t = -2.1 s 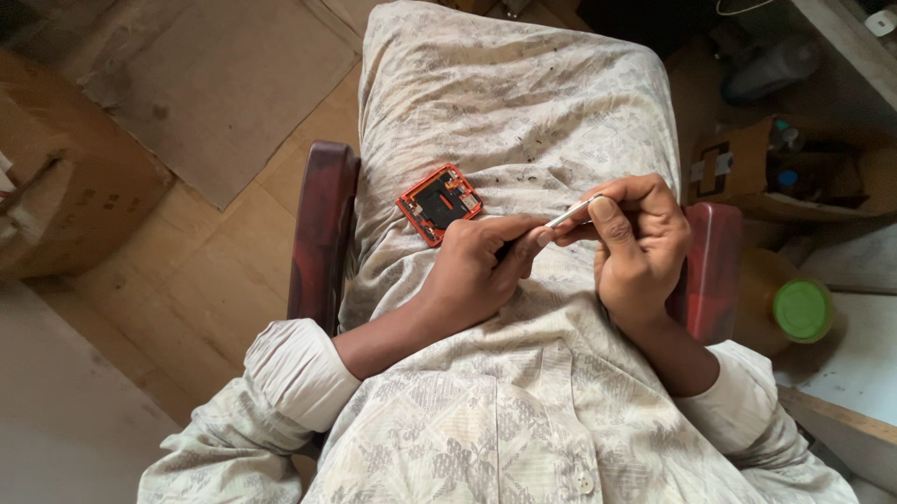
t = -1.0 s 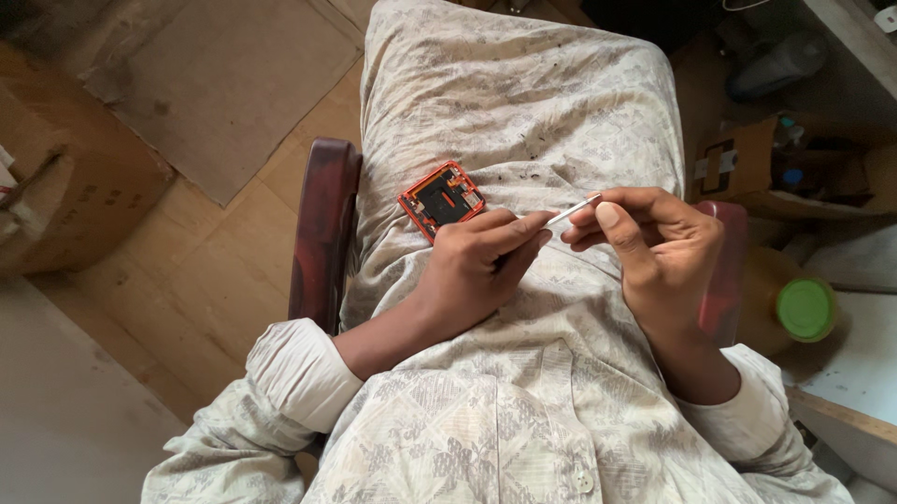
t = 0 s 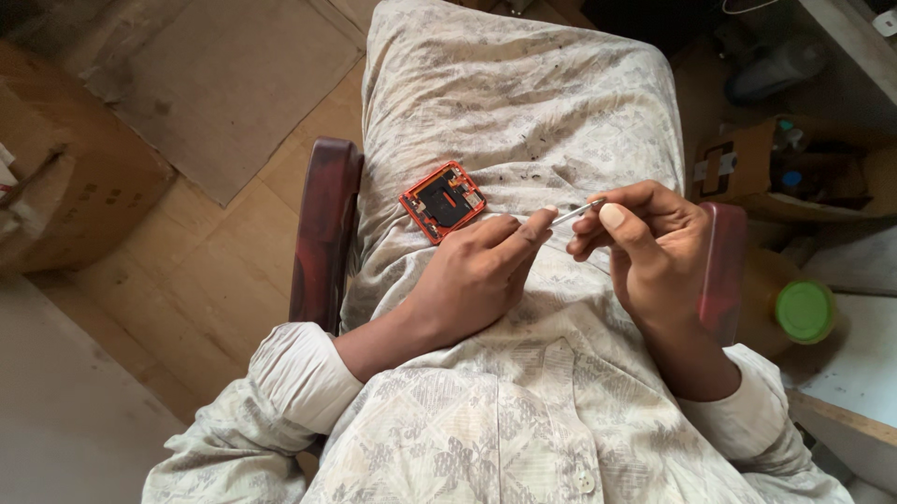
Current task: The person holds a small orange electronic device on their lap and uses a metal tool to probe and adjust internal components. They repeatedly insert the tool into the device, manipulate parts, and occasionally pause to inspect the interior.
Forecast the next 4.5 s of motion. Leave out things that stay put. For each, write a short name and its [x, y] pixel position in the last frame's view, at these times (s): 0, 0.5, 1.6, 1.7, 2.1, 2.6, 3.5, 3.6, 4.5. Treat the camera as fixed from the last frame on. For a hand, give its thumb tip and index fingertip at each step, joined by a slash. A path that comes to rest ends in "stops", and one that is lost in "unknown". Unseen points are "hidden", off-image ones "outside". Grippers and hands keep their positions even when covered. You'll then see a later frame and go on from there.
thin silver metal tool: [562, 218] [567, 223] [559, 204] [564, 210] [555, 206] [556, 206] [564, 210] [566, 214] [564, 240]
left hand: [531, 255]/[554, 209] [526, 261]/[556, 207] [533, 239]/[544, 213] [541, 235]/[550, 221] [544, 226]/[555, 212] [534, 235]/[545, 209] [528, 252]/[551, 204] [541, 248]/[556, 215] [548, 248]/[554, 280]
right hand: [614, 210]/[602, 208] [610, 209]/[605, 216] [603, 186]/[594, 196] [611, 189]/[603, 197] [616, 182]/[605, 202] [594, 199]/[585, 193] [602, 202]/[596, 202] [604, 205]/[598, 209] [617, 232]/[603, 239]

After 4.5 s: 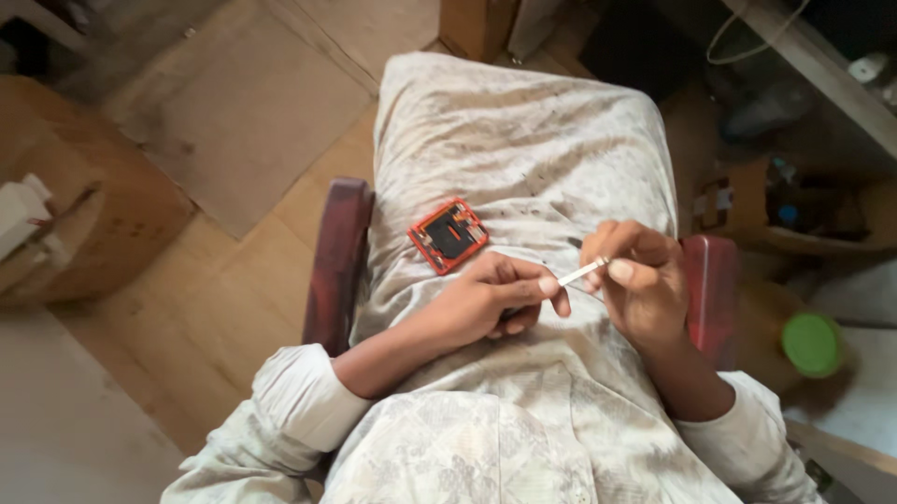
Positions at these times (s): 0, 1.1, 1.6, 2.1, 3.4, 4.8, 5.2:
thin silver metal tool: [569, 277] [564, 270] [551, 269] [556, 272] [563, 268] [559, 258] [563, 260]
left hand: [554, 285]/[561, 316] [552, 282]/[553, 304] [536, 272]/[529, 313] [540, 275]/[528, 315] [549, 273]/[547, 307] [549, 276]/[552, 264] [549, 284]/[554, 257]
right hand: [621, 269]/[608, 276] [608, 239]/[606, 248] [632, 246]/[630, 249] [599, 255]/[587, 249] [590, 254]/[602, 260] [601, 248]/[587, 245] [605, 248]/[590, 243]

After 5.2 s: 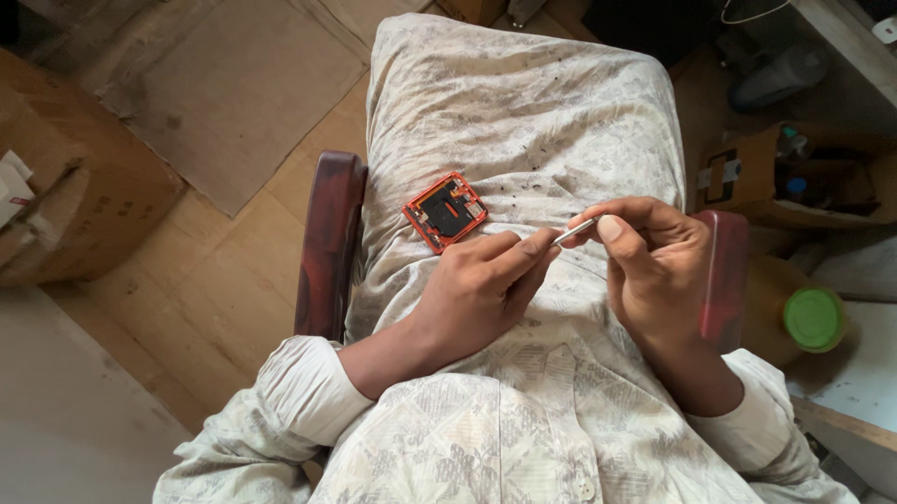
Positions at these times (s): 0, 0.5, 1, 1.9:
thin silver metal tool: [566, 235] [575, 239] [581, 246] [557, 242]
left hand: [551, 261]/[557, 232] [547, 275]/[562, 224] [547, 284]/[569, 228] [542, 238]/[525, 277]
right hand: [611, 222]/[595, 217] [620, 226]/[611, 225] [622, 228]/[613, 234] [628, 230]/[611, 252]

